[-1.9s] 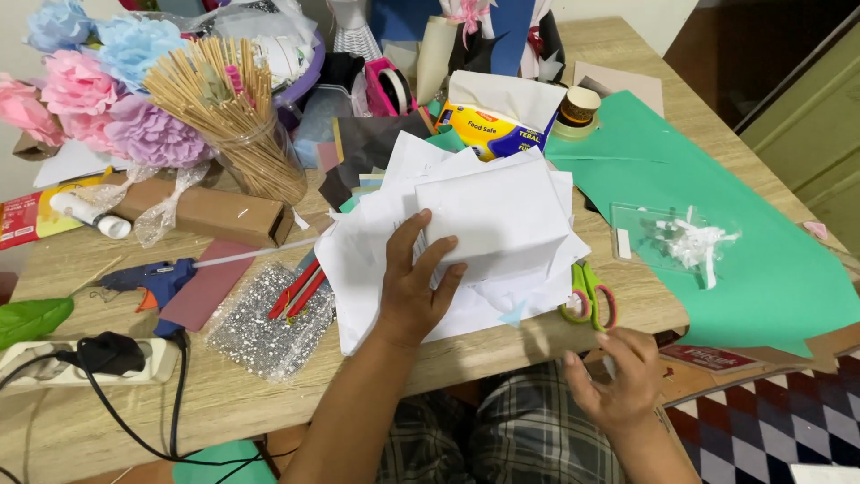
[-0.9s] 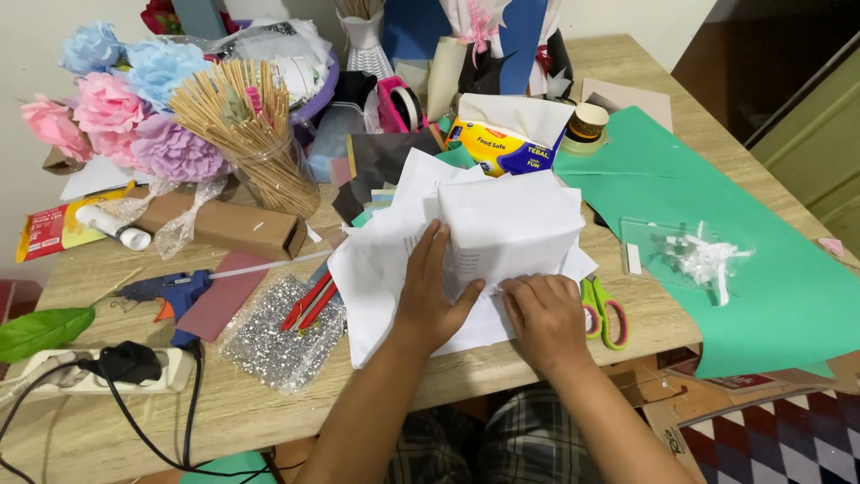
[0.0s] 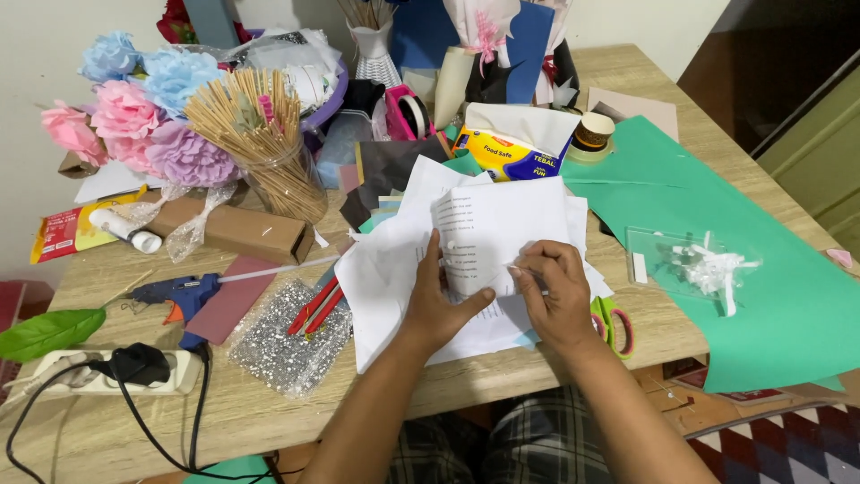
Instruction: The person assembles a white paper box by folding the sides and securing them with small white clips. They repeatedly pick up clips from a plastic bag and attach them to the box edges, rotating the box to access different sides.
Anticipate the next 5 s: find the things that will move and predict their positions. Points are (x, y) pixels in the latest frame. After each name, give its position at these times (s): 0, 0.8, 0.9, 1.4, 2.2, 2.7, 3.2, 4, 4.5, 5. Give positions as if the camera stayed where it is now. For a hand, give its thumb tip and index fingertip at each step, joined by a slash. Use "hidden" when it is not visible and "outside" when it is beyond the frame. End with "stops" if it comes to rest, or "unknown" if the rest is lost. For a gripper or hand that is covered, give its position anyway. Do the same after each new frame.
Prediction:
white paper-wrapped box: (503, 238) (506, 240) (504, 240) (503, 243) (497, 214) (502, 233) (508, 255) stops
left hand: (496, 295)/(432, 233) (495, 294)/(448, 231) (495, 292)/(447, 230) (493, 313)/(414, 234) (465, 286)/(395, 226) (479, 293)/(421, 228) (493, 304)/(418, 227) (493, 309)/(425, 226) stops
right hand: (518, 267)/(519, 268) (521, 282)/(520, 284) (521, 285)/(522, 286) (517, 304)/(516, 314) (502, 289)/(534, 275) (525, 289)/(544, 281) (528, 326)/(571, 273) (534, 306)/(550, 311) (544, 298)/(550, 313) (546, 302)/(550, 312)

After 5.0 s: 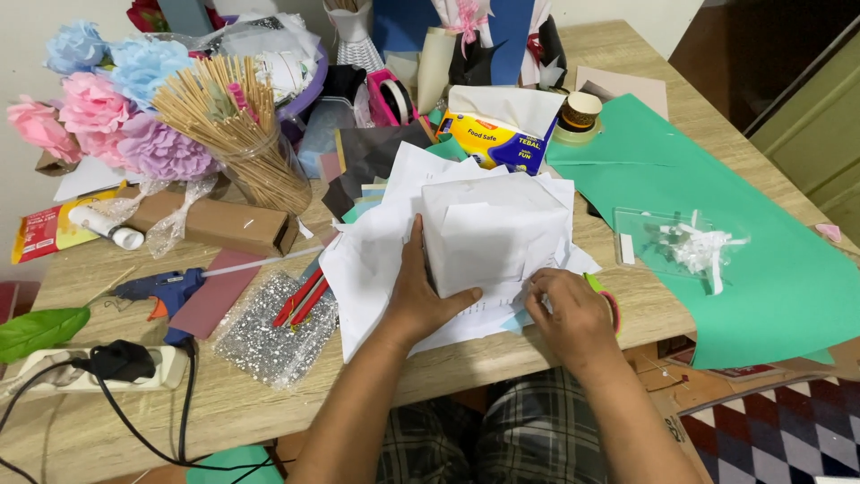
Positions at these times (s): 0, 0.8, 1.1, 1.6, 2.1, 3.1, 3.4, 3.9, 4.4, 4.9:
right hand: (534, 285)/(537, 295) (515, 297)/(527, 300) (527, 282)/(534, 287) (532, 278)/(536, 286) (548, 282)/(546, 284) (542, 281)/(541, 280) (548, 289)/(551, 287) (542, 289)/(553, 278) (543, 284)/(545, 284) (569, 285)/(575, 293)

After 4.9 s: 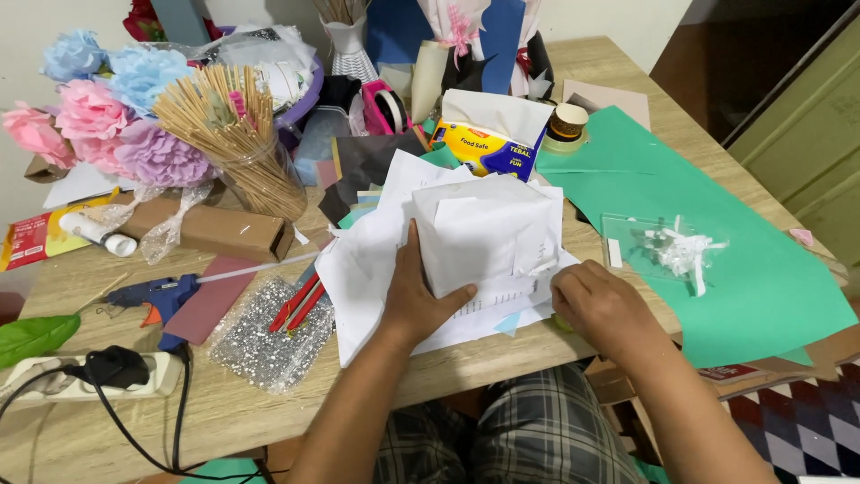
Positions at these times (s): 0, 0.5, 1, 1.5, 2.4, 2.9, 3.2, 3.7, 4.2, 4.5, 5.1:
curled white tape backing strip: (544, 269) (533, 281) (580, 261) (688, 207) (664, 238) hidden hidden hidden hidden hidden hidden
left hand: (473, 291)/(405, 222) (475, 299)/(409, 223) (474, 302)/(411, 225) (475, 310)/(420, 230) (477, 309)/(419, 227) (478, 309)/(416, 225) (477, 312)/(415, 227) (479, 305)/(410, 224) (469, 292)/(401, 218) stops
right hand: (559, 289)/(564, 296) (535, 303)/(540, 306) (600, 265)/(606, 270) (714, 240)/(719, 248) (654, 260)/(650, 248) (641, 249)/(656, 240) (556, 286)/(590, 247) (513, 314)/(545, 288) (501, 315)/(522, 293) (502, 310)/(522, 297) (504, 299)/(519, 295)

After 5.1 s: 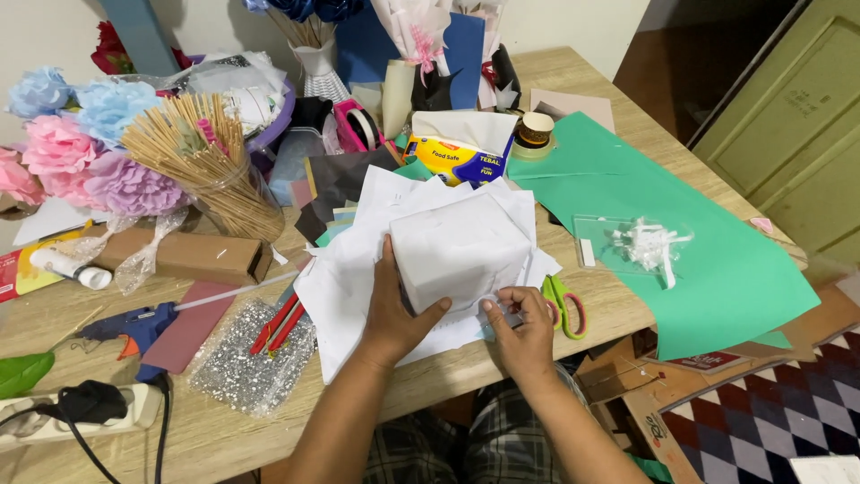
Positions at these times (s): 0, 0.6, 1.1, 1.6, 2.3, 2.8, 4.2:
right hand: (485, 304)/(499, 298) (490, 305)/(517, 290) (493, 299)/(506, 293) (493, 300)/(503, 300) (497, 300)/(512, 299) (492, 292)/(507, 288) (500, 305)/(513, 300)

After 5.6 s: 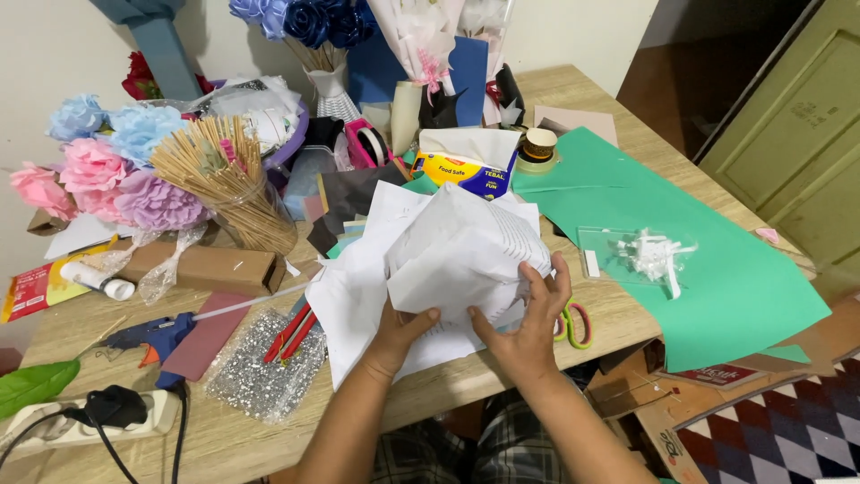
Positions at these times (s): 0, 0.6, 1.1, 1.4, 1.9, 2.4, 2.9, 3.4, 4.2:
translucent white tape backing strip: hidden hidden hidden hidden hidden hidden hidden (463, 322) (449, 335)
left hand: (448, 306)/(425, 263) (445, 310)/(413, 254) (441, 301)/(389, 248) (435, 305)/(398, 245) (438, 299)/(397, 241) (437, 292)/(398, 241) (438, 294)/(396, 241) (464, 320)/(392, 247) (462, 320)/(403, 248)
right hand: (470, 311)/(524, 265) (499, 298)/(520, 275) (464, 317)/(472, 298) (459, 318)/(462, 302) (449, 323)/(467, 316) (457, 318)/(470, 320) (458, 327)/(462, 327) (469, 327)/(467, 323) (448, 359)/(446, 340)

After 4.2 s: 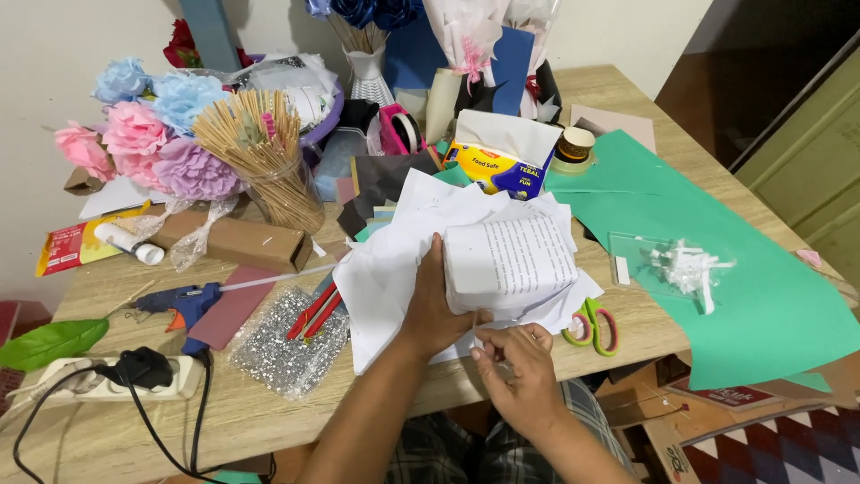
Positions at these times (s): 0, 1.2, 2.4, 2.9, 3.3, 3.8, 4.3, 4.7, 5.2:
white paper-wrapped box: (509, 263) (505, 264) (519, 267) (477, 273) (483, 270) (512, 272) (507, 278) stops
translucent white tape backing strip: (477, 331) (450, 338) (506, 328) (560, 340) (527, 342) (544, 332) (581, 359) (590, 355) (613, 345)
left hand: (490, 317)/(434, 238) (490, 308)/(435, 239) (495, 328)/(433, 238) (476, 317)/(409, 270) (469, 321)/(410, 265) (490, 325)/(433, 244) (497, 322)/(430, 235) (496, 319)/(437, 237) (498, 321)/(439, 238)
right hand: (474, 355)/(474, 335) (446, 367)/(444, 345) (521, 333)/(513, 320) (573, 342)/(568, 332) (592, 323)/(589, 310) (541, 312)/(549, 291) (544, 310)/(546, 309) (552, 309)/(553, 308) (565, 302)/(562, 301)

